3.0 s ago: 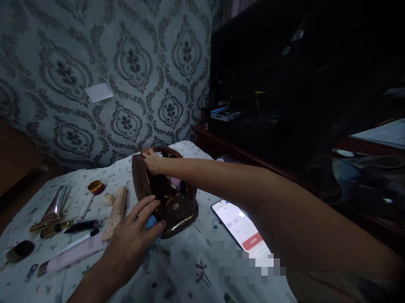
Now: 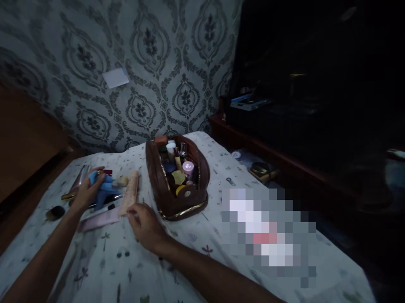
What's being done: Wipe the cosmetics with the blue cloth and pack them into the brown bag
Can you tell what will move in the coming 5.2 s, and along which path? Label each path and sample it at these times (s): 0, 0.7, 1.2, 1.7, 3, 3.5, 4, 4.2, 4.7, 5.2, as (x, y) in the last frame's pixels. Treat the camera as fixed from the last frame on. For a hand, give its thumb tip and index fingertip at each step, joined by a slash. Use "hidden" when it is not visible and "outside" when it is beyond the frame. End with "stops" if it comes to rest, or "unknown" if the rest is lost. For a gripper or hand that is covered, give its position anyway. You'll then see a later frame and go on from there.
blue cloth: (101, 187) (104, 225) (105, 218) (105, 218) hidden (108, 210) (116, 217) (117, 224) (119, 244) (119, 251)
red jar with gold lid: (105, 174) (121, 219) (124, 220) (116, 219) (117, 225) (125, 222) (127, 217) (125, 218) (121, 214) (131, 215)
left hand: (108, 173)/(106, 169) (112, 211)/(119, 204) (116, 210)/(122, 206) (90, 201)/(107, 198) unknown
right hand: (129, 216)/(125, 215) (118, 216)/(121, 206) (113, 235)/(121, 211) (125, 205)/(122, 208) (113, 233)/(119, 216) (106, 250)/(120, 211) (117, 235)/(123, 207) (115, 233)/(121, 209) (106, 232)/(118, 202) (120, 230)/(128, 206)

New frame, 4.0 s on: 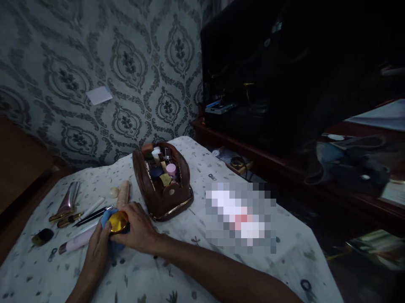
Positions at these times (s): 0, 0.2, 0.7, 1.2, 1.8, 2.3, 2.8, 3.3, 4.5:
blue cloth: (109, 226) (110, 232) (114, 249) (113, 253) (127, 227) (121, 246) (118, 257) (125, 227) (84, 238)
red jar with gold lid: (120, 222) (118, 223) (114, 218) (124, 215) (132, 230) (131, 236) (129, 233) (130, 236) (124, 236)
left hand: (114, 227)/(115, 224) (110, 220)/(114, 215) (95, 214)/(116, 209) (109, 212)/(125, 218) (130, 231)/(132, 215) (123, 228)/(129, 226) (119, 231)/(122, 230) (123, 233)/(130, 221) (92, 227)/(98, 217)
right hand: (111, 242)/(115, 214) (109, 239)/(113, 216) (100, 237)/(110, 208) (113, 232)/(118, 209) (126, 241)/(126, 217) (129, 250)/(126, 224) (125, 250)/(126, 224) (123, 254)/(126, 234) (118, 240)/(125, 229)

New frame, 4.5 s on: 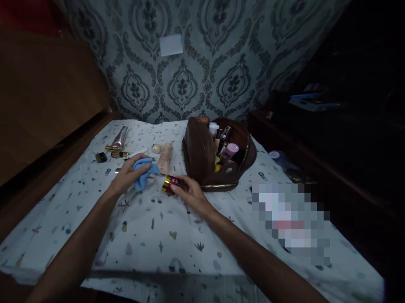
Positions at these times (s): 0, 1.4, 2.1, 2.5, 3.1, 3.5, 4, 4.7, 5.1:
blue cloth: (144, 172) (155, 180) (156, 187) (165, 181) (175, 172) (184, 165) (190, 154) (192, 162) (193, 162)
red jar with gold lid: (172, 185) (174, 179) (166, 195) (179, 186) (175, 189) (216, 172) (219, 125) hidden hidden
left hand: (154, 166)/(154, 161) (157, 170)/(157, 171) (161, 169)/(161, 176) (170, 180)/(170, 173) unknown
right hand: (170, 186)/(171, 181) (179, 181)/(177, 174) (161, 207)/(166, 187) (167, 198)/(171, 179) (165, 201)/(172, 178) (201, 180)/(214, 156) (216, 135)/(219, 118) (207, 137)/(203, 137) (204, 137)/(201, 133)

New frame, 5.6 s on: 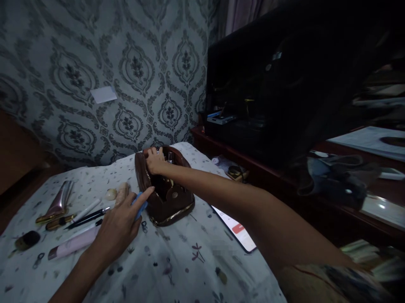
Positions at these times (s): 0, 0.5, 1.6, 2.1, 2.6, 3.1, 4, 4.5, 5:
right hand: (148, 164)/(148, 162) (148, 166)/(147, 166) (152, 165)/(148, 164) (154, 165)/(150, 165) (158, 186)/(156, 186) (152, 169)/(148, 169) (154, 168)/(150, 170) (149, 167)/(147, 165) (150, 161)/(148, 162)

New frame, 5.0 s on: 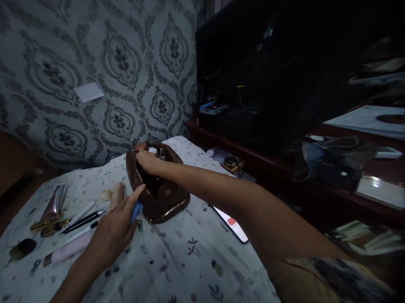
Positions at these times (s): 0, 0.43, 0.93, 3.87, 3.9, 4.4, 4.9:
blue cloth: (136, 210) (136, 212) (136, 211) (113, 234) (111, 236) (82, 247) (14, 243)
left hand: (128, 215)/(141, 184) (128, 214)/(141, 184) (128, 215)/(141, 183) (114, 245)/(112, 223) (113, 246)/(109, 225) (75, 260)/(81, 247) (16, 248)/(11, 243)

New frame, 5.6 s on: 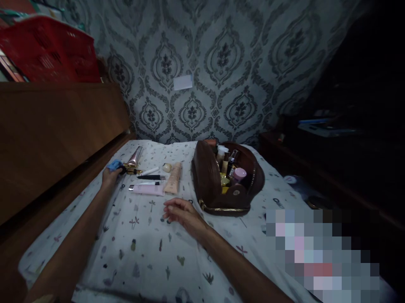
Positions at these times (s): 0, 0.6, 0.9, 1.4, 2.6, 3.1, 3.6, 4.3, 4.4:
blue cloth: (115, 165) (151, 183) (177, 196) (166, 193) (165, 200) (171, 195) (165, 195) (183, 184) (188, 185)
small dark jar with black lid: (121, 170) (178, 197) (183, 202) (177, 195) (175, 206) (181, 197) (177, 195) (191, 186) (196, 186)
right hand: (168, 207)/(165, 205) (169, 204)/(173, 193) (172, 205)/(177, 199) (171, 202)/(176, 194) (167, 211)/(172, 200) (173, 204)/(178, 190) (172, 202)/(176, 188) (187, 196)/(189, 174) (193, 194)/(194, 174)

